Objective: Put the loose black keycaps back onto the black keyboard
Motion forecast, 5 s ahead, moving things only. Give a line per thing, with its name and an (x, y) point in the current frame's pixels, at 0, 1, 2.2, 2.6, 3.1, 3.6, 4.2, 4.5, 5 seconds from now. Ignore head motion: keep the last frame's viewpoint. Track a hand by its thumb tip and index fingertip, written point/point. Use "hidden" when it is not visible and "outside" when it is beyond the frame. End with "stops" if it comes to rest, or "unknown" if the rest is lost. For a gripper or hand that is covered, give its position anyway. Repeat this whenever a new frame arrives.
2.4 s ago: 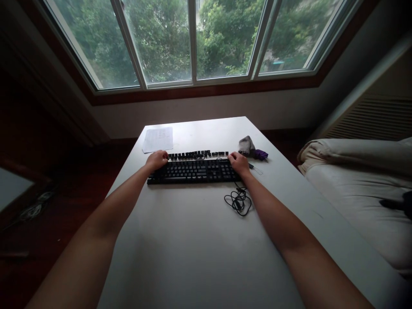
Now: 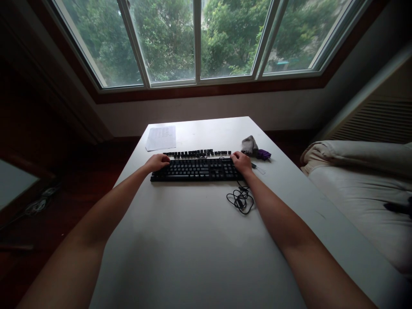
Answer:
black keycap: hidden hidden (175, 153) (173, 154) (169, 161) (169, 162) (169, 162) (170, 163) hidden
left hand: (169, 164)/(170, 162) (171, 161)/(169, 160) (175, 157)/(175, 155) (173, 155)/(174, 155) (173, 163)/(175, 163) (175, 163)/(175, 163) (175, 161)/(174, 160) (175, 161)/(175, 159) (178, 157)/(179, 154)

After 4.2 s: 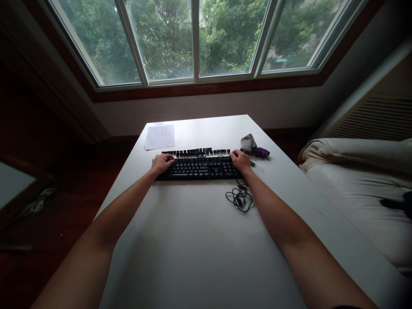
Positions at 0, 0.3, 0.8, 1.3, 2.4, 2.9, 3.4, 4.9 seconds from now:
black keycap: hidden hidden (178, 153) (177, 152) (173, 160) (173, 160) (173, 160) hidden

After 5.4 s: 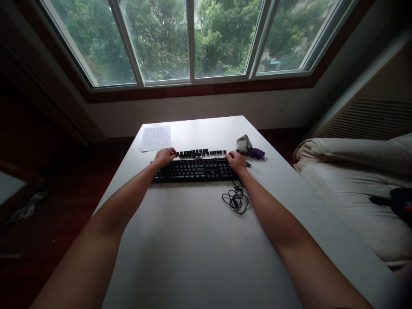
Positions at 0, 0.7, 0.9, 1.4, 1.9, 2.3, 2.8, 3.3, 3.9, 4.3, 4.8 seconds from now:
black keycap: (175, 154) (173, 160) (173, 161) (172, 163) (172, 162) (172, 162) (173, 161) (172, 162) hidden hidden hidden
left hand: (175, 157)/(176, 155) (175, 162)/(175, 163) (176, 162)/(176, 163) (175, 166)/(177, 164) (175, 164)/(177, 162) (176, 164)/(178, 163) (177, 163)/(177, 163) (178, 164)/(175, 160) (181, 158)/(182, 154) (180, 157)/(180, 156) (178, 159)/(179, 158)

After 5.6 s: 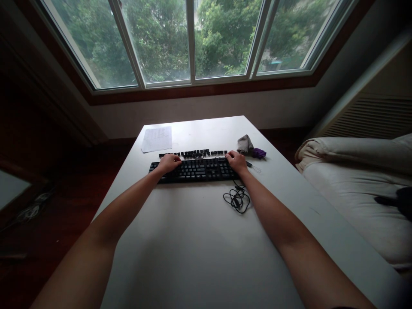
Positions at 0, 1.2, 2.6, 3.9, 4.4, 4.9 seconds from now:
black keycap: hidden (184, 155) (181, 162) (181, 161) hidden hidden
left hand: (181, 163)/(181, 163) (184, 158)/(185, 155) (184, 164)/(185, 164) (184, 164)/(184, 161) (187, 159)/(188, 156) (187, 158)/(188, 156)

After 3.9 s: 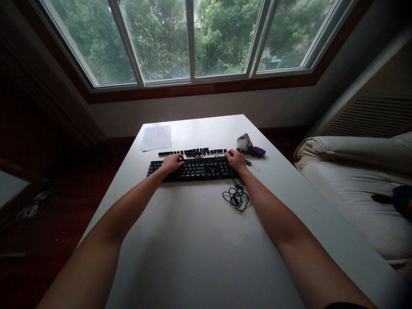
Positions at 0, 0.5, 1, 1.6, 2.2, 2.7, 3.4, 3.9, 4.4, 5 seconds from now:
black keycap: hidden hidden (186, 153) (186, 153) (185, 161) (186, 161) (184, 161) hidden hidden hidden
left hand: (184, 162)/(183, 159) (186, 158)/(187, 154) (187, 156)/(187, 154) (186, 155)/(188, 154) (187, 162)/(188, 162) (187, 163)/(187, 163) (188, 163)/(186, 158) (191, 156)/(192, 153) (190, 155)/(190, 153) (191, 163)/(192, 162)

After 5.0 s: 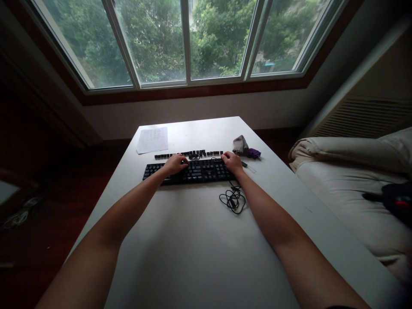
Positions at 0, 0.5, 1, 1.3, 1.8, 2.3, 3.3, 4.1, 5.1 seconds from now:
black keycap: hidden hidden hidden hidden hidden (191, 154) (188, 161) stops
left hand: (187, 165)/(188, 165) (187, 165)/(188, 165) (188, 165)/(188, 165) (187, 164)/(185, 160) (188, 163)/(188, 160) (190, 157)/(192, 155) (191, 163)/(194, 161) stops

